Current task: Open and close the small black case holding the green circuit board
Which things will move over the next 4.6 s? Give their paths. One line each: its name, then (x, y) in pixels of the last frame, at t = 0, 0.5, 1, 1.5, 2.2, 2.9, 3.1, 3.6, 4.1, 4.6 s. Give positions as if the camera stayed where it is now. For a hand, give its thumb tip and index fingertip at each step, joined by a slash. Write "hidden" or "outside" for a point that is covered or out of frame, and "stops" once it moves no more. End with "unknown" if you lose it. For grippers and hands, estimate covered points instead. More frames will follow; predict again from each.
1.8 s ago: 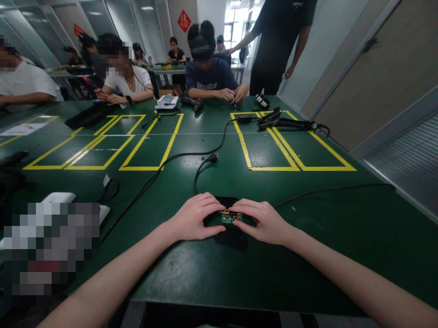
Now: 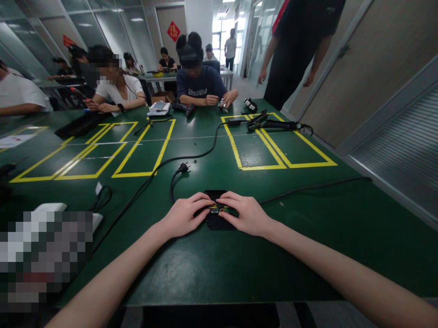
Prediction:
black plastic case base: (220, 224) (220, 224) (216, 227) (216, 221) (216, 221) (216, 221) (216, 221) (215, 216) stops
left hand: (207, 210)/(214, 207) (210, 210)/(215, 205) (207, 210)/(215, 205) (210, 214)/(215, 208) (202, 203)/(203, 204) (202, 210)/(200, 215) (201, 211)/(200, 215) (201, 211)/(201, 212) (203, 210)/(204, 210) (204, 208)/(203, 213)
right hand: (220, 213)/(214, 204) (218, 209)/(216, 201) (223, 218)/(215, 200) (226, 214)/(217, 204) (234, 200)/(235, 201) (233, 206)/(234, 210) (232, 207)/(231, 209) (233, 208)/(228, 209) (233, 207)/(229, 207) (232, 209)/(231, 213)

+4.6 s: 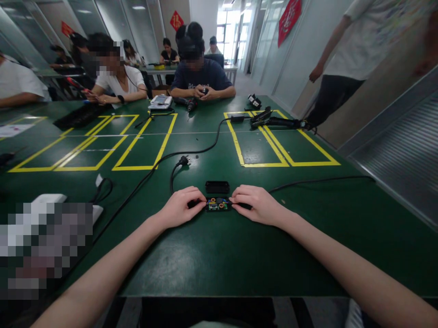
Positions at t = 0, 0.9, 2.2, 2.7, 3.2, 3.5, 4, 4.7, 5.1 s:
black plastic case lid: (217, 187) (217, 191) (218, 194) (218, 205) (218, 203) (219, 205) stops
left hand: (205, 203)/(203, 208) (209, 214)/(210, 198) (209, 213)/(214, 186) (210, 214)/(214, 202) (211, 212)/(214, 201) (213, 210)/(217, 201) (214, 212)/(218, 203) (222, 215)/(226, 199) (222, 214)/(226, 200)
right hand: (232, 205)/(231, 208) (228, 195)/(228, 191) (230, 196)/(227, 192) (234, 204)/(226, 202) (227, 212)/(220, 201) stops

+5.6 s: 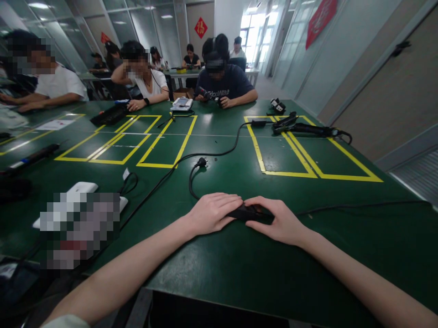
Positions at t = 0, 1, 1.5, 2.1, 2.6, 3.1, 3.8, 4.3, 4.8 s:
black plastic case base: (249, 217) (334, 164) (331, 174) (335, 173) (331, 176) (335, 176) (329, 175) (337, 176) (336, 177)
black plastic case lid: (249, 212) (333, 159) (331, 170) (335, 169) (336, 166) (344, 172) (339, 174) (351, 173) (348, 175)
left hand: (238, 218)/(244, 206) (232, 214)/(240, 208) (231, 218)/(237, 214) stops
right hand: (246, 222)/(243, 208) (327, 165)/(345, 168) (322, 175)/(334, 173) (330, 171)/(333, 169) (343, 165)/(338, 171) (326, 172)/(341, 162) (323, 176)/(331, 170) (326, 174)/(338, 166) (330, 175)/(336, 172)

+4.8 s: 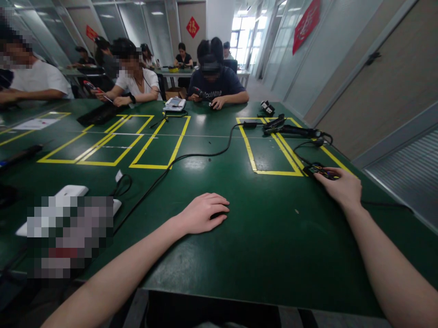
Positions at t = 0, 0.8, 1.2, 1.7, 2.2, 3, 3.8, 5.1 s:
green circuit board with attached power cord: (319, 170) (234, 221) (237, 209) (233, 208) (233, 210) (233, 206) (231, 202) (231, 207)
black plastic case base: (319, 175) (224, 224) (222, 228) (224, 227) (229, 220) (229, 220) (229, 220) (233, 209)
black plastic case lid: (330, 173) (249, 220) (235, 198) (230, 190) stops
left hand: (225, 217)/(229, 215) (234, 240)/(229, 216) (221, 223)/(234, 199) (228, 219)/(232, 202) (229, 210)/(228, 205) (213, 209)/(223, 203) (214, 201)/(216, 201) (218, 205)/(215, 207)
right hand: (314, 173)/(320, 171) (238, 228)/(230, 218) (241, 214)/(233, 205) (237, 213)/(230, 201) (235, 217)/(229, 207) (242, 212)/(230, 201) (238, 206)/(229, 194) (245, 203)/(242, 210)

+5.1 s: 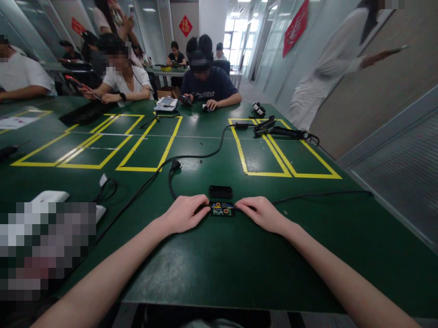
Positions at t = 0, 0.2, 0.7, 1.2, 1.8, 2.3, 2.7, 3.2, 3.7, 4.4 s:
left hand: (209, 208)/(206, 210) (206, 208)/(206, 209) (210, 205)/(206, 210) (209, 205)/(205, 209) (209, 204)/(215, 197) (210, 205)/(214, 202) (210, 205)/(215, 201) (209, 205)/(214, 202) (210, 205)/(213, 202) (215, 216)/(212, 208)
right hand: (236, 206)/(233, 212) (236, 205)/(235, 213) (233, 202)/(236, 212) (231, 203)/(237, 212) (233, 202)/(229, 188) (233, 202)/(226, 203) (234, 201)/(227, 204) (233, 200)/(225, 187) (233, 200)/(226, 193) (233, 200)/(235, 206)

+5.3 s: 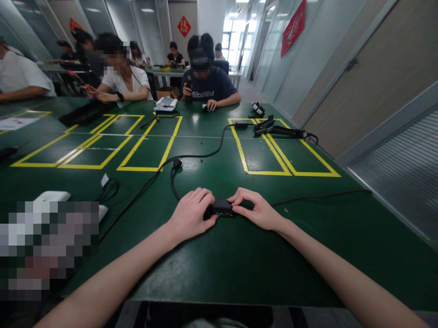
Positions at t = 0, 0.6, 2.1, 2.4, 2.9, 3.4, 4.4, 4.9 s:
black plastic case base: (222, 215) (221, 214) (225, 215) (227, 214) (233, 219) (274, 169) (310, 172) hidden
black plastic case lid: (222, 206) (221, 207) (225, 211) (227, 209) (233, 214) (272, 166) (310, 168) hidden
left hand: (213, 213)/(213, 207) (211, 216)/(215, 207) (226, 220)/(225, 203) (226, 218)/(224, 202) (225, 219)/(227, 208) (221, 213)/(230, 200) (221, 222)/(226, 217) (221, 222)/(225, 218)
right hand: (232, 207)/(236, 211) (231, 213)/(232, 215) (228, 218)/(226, 210) (230, 216)/(224, 207) (231, 230)/(233, 214) (269, 174)/(279, 177) (302, 172)/(312, 174) unknown

